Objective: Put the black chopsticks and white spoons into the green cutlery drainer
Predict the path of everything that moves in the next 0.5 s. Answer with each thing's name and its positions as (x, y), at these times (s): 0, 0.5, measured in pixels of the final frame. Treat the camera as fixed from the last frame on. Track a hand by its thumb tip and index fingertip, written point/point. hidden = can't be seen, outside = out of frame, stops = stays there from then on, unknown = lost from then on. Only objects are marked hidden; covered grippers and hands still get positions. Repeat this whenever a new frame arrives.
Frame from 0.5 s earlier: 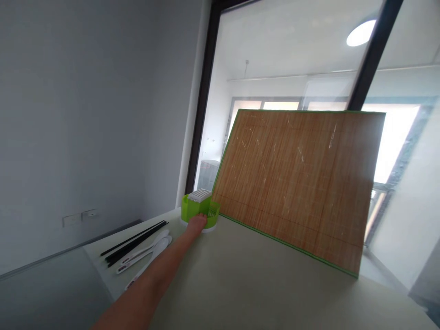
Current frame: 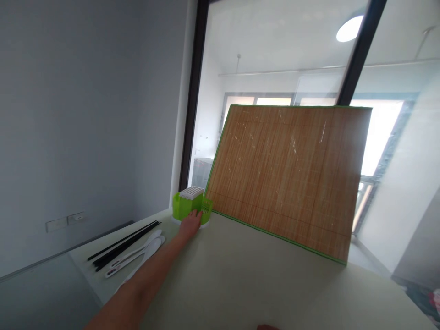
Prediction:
left hand: (200, 221)/(203, 214) (277, 310)/(280, 314)

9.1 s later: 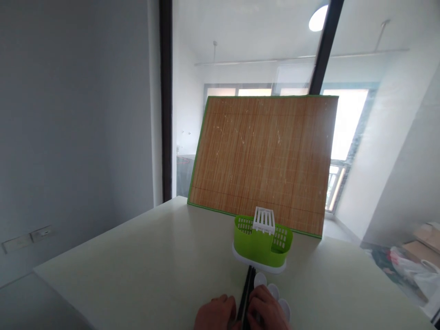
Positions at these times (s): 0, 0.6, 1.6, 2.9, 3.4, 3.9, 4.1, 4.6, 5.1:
pair of black chopsticks: hidden (228, 299) (258, 282) (250, 307) (232, 215) (250, 211) (253, 216) stops
left hand: (234, 325)/(233, 318) (219, 311)/(221, 304) (256, 317)/(257, 323) (250, 321)/(252, 312) (234, 218)/(234, 215) (251, 212)/(249, 210) (252, 220)/(252, 217) (244, 218)/(246, 210) (252, 305)/(246, 295)
right hand: (253, 316)/(249, 318) (254, 313)/(252, 318) (249, 308)/(247, 301) unknown

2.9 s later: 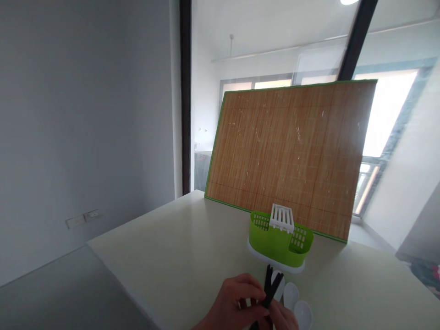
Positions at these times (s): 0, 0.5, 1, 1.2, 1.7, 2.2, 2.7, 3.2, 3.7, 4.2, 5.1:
pair of black chopsticks: (267, 301) (249, 209) (266, 207) (269, 213) stops
pair of black chopsticks: (265, 294) (265, 294) (265, 294) (265, 294) (265, 294) (265, 293) (250, 292) (244, 274) (267, 274) (265, 278) (262, 208)
left hand: (267, 314)/(270, 307) (251, 212)/(251, 209) (268, 208)/(265, 206) (268, 216)/(268, 214) (261, 213)/(263, 206) (268, 300)/(262, 289) (252, 285)/(252, 281) (242, 274)/(245, 273) (270, 274)/(273, 273) (270, 281)/(270, 281) (265, 207)/(261, 205)

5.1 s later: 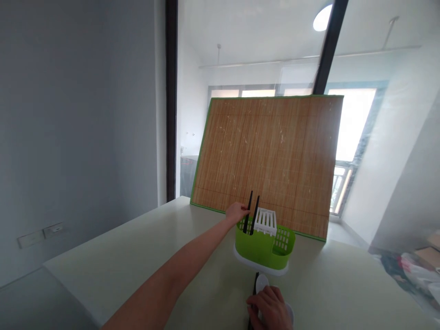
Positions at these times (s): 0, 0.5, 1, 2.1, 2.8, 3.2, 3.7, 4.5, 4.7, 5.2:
pair of black chopsticks: (254, 298) (254, 298) (254, 298) (245, 295) (242, 272) (248, 278) (249, 285) (241, 202) (243, 211) (249, 215)
left hand: (250, 212)/(247, 210) (254, 212)/(251, 213) (249, 207)/(246, 206) (242, 302)/(249, 295) (245, 275)/(248, 270) (249, 285)/(249, 285) (253, 287)/(253, 286) (244, 200)/(242, 199) (246, 210)/(243, 209) (252, 214)/(248, 214)
right hand: (253, 305)/(249, 306) (252, 304)/(249, 309) (253, 304)/(250, 308) (259, 301)/(254, 301) (250, 311)/(249, 302) (243, 316)/(247, 317) (244, 316)/(245, 320) (252, 311)/(248, 302) (255, 307)/(250, 301) (257, 305)/(251, 302)

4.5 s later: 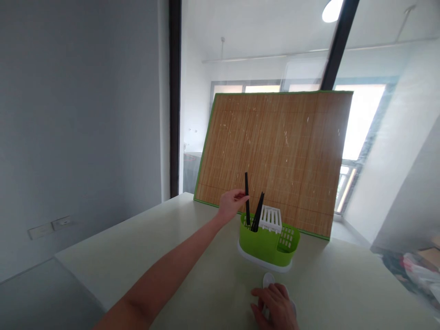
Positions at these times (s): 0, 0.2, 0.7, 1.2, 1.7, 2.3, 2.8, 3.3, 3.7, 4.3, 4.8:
pair of black chopsticks: (247, 199) (248, 208) (254, 212) stops
white plastic spoon: (268, 282) (268, 282) (268, 282) (268, 282) (269, 289) (258, 292) (254, 295) (259, 282) (255, 255) (247, 215) (251, 218)
left hand: (249, 198)/(248, 196) (250, 207)/(248, 206) (257, 211)/(253, 211) (249, 206)/(247, 203) (264, 278)/(264, 267) (262, 288)/(260, 281) (263, 286)/(264, 284) (257, 270)/(259, 260) (251, 243)/(252, 237) (246, 207)/(245, 205) (250, 210)/(248, 210)
right hand: (257, 305)/(253, 296) (259, 302)/(255, 295) (262, 300)/(256, 297) (263, 296)/(258, 292) (279, 285)/(276, 276) (270, 294)/(266, 285) (264, 297)/(260, 293) (257, 304)/(261, 307) (256, 302)/(256, 290) (260, 299)/(256, 292) (261, 299)/(257, 295)

